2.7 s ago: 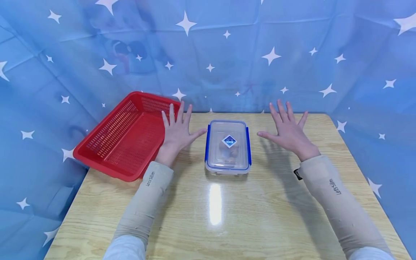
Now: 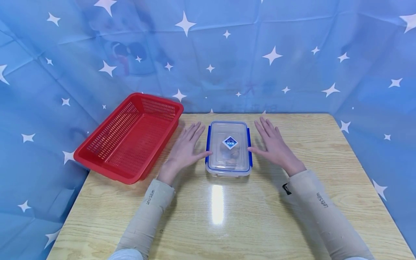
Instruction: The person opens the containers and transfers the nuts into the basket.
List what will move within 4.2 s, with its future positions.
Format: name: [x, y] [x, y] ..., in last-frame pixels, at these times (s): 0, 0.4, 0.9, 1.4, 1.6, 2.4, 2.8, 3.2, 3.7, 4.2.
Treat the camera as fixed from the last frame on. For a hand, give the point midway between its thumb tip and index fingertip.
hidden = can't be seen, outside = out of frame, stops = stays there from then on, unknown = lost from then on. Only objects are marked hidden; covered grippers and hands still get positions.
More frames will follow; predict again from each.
left hand: [213, 139] [215, 143] [218, 150] unknown

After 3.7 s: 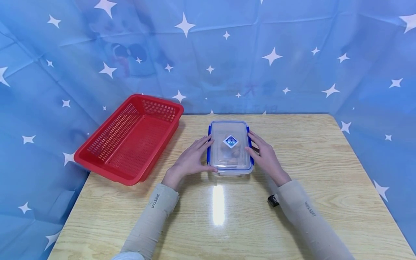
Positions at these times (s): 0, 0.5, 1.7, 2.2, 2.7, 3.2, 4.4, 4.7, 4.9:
right hand: [252, 140] [253, 140] [255, 140] [256, 139] [258, 140] [262, 142] [254, 148] stops

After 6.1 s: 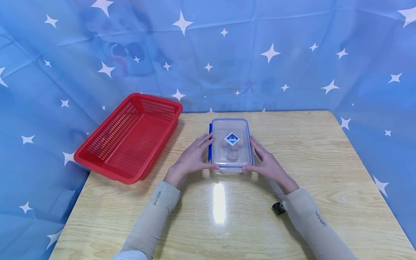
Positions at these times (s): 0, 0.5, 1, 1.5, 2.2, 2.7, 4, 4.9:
left hand: [223, 152] [222, 147] [216, 140] [216, 141] [214, 141] [211, 145] [214, 144] [215, 144]

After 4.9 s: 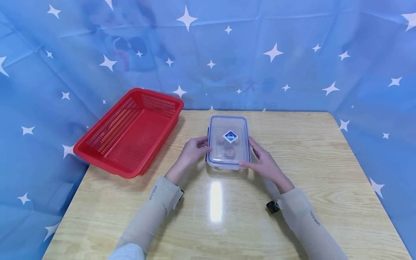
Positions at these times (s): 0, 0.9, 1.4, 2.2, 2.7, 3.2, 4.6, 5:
clear plastic lid with blue seal: [229, 140] [231, 123] [233, 116] [234, 112] [228, 121] [228, 126] [247, 126] [253, 127]
left hand: [215, 142] [215, 125] [215, 120] [210, 115] [203, 117] [207, 123] [226, 128] [234, 132]
right hand: [249, 150] [255, 131] [258, 126] [264, 121] [264, 125] [263, 130] [280, 131] [287, 132]

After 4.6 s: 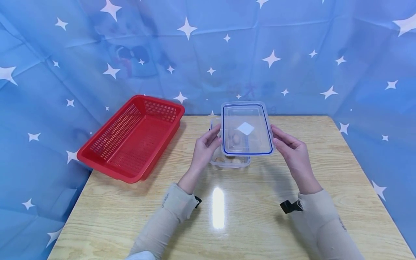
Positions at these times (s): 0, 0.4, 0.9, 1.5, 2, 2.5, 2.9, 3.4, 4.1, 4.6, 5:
clear plastic lid with blue seal: [246, 129] [253, 130] [264, 133] [281, 140] [287, 147] [287, 154] [287, 158] stops
left hand: [226, 132] [234, 135] [246, 138] [265, 144] [274, 150] [278, 158] [278, 161] [283, 154] [265, 121] [240, 117] [229, 124]
right hand: [279, 134] [286, 135] [297, 139] [313, 146] [318, 152] [315, 158] [313, 160] [314, 154] [293, 139] [270, 140] [257, 146]

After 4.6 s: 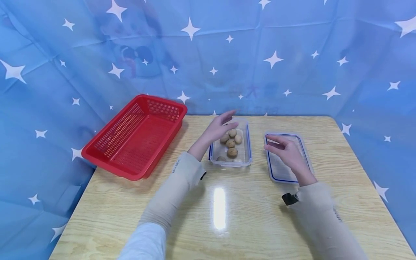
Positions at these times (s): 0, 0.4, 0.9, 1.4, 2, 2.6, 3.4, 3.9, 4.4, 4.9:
brown walnut: [232, 153] [232, 153] [232, 153] [232, 153] [232, 153] [232, 153] [232, 153] [236, 153] [239, 153] [241, 155]
left hand: [242, 116] [231, 123] [220, 132] [217, 140] [222, 139] [232, 138] [244, 143] [247, 150] stops
right hand: [271, 140] [258, 145] [254, 149] [252, 152] unknown

